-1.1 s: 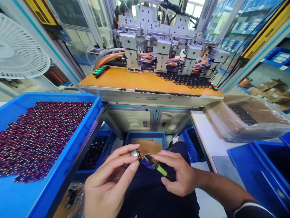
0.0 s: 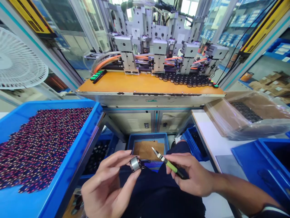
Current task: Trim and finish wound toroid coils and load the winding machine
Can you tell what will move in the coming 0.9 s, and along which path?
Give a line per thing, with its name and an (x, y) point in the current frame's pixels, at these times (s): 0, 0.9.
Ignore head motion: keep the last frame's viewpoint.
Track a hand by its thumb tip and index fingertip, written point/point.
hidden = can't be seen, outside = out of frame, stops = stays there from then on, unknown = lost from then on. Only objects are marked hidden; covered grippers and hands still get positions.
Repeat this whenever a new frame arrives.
green and black cutting pliers: (167, 162) (157, 173)
right hand: (174, 178)/(158, 163) (174, 200)/(148, 172)

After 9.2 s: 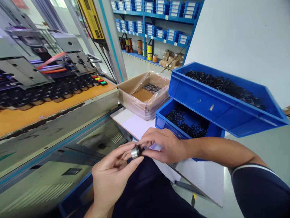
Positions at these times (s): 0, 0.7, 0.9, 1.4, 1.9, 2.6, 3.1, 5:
silver metal ring core: (135, 153) (135, 157) (134, 157) (134, 156) (134, 156) (135, 157) (139, 154) (113, 153)
black plastic end cap: (140, 150) (141, 157) (140, 157) (139, 156) (140, 156) (140, 158) (141, 150) hidden
left hand: (142, 156)/(135, 144) (143, 160)/(136, 146) (144, 160)/(137, 146) (142, 159)/(137, 145) (142, 159)/(136, 146) (144, 162)/(137, 147) (137, 155)/(138, 150) (122, 156)/(116, 146)
right hand: (142, 152)/(138, 148) (143, 157)/(138, 151) (142, 158)/(138, 152) (142, 158)/(138, 151) (142, 159)/(138, 151) (141, 162)/(138, 152) (142, 155)/(140, 152) (184, 53)/(178, 67)

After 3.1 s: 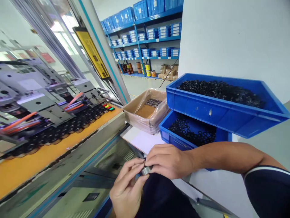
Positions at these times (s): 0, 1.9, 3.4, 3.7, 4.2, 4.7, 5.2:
silver metal ring core: (145, 171) (123, 173) (150, 171) (148, 171) (149, 167) (96, 156) hidden
left hand: (145, 172)/(144, 168) (131, 175)/(125, 166) (150, 174)/(146, 164) (150, 173)/(146, 164) (149, 171)/(147, 160) (96, 158)/(95, 155) (33, 150)/(26, 148)
right hand: (147, 172)/(145, 169) (162, 88)/(164, 92) (153, 172)/(149, 167) (152, 172)/(147, 166) (152, 169)/(150, 164) (163, 139)/(160, 130) (178, 140)/(179, 141)

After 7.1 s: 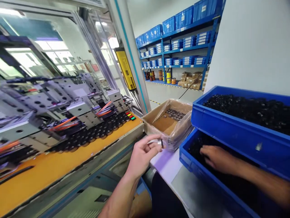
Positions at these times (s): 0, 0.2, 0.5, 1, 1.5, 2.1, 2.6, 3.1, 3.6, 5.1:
silver metal ring core: (160, 143) (153, 178) (161, 217) outside outside (165, 217) outside (149, 207) (145, 202) (167, 211)
black plastic end cap: hidden hidden outside outside outside outside (170, 217) (147, 202) hidden hidden
left hand: (163, 144)/(163, 138) (158, 184)/(156, 167) outside/(163, 206) outside/(166, 204) outside/(164, 203) outside/(168, 202) (170, 217)/(168, 211) (149, 213)/(145, 215) (153, 207)/(149, 194) outside/(168, 196)
right hand: (207, 156)/(205, 158) (195, 150)/(193, 150) (172, 216)/(171, 214) outside outside outside/(169, 212) outside unknown

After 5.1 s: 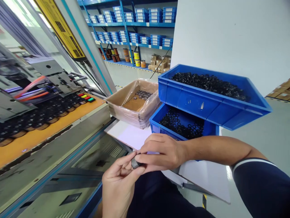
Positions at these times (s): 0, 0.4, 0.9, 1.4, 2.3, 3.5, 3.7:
silver metal ring core: (135, 163) (139, 169) (136, 164) (139, 166) hidden hidden hidden
silver metal ring core: hidden hidden hidden hidden hidden (126, 103) (114, 141)
left hand: (145, 165)/(135, 153) (140, 168)/(138, 164) (128, 164)/(133, 149) (137, 167)/(140, 163) (67, 109)/(62, 106) (129, 103)/(131, 101) (116, 144)/(116, 134)

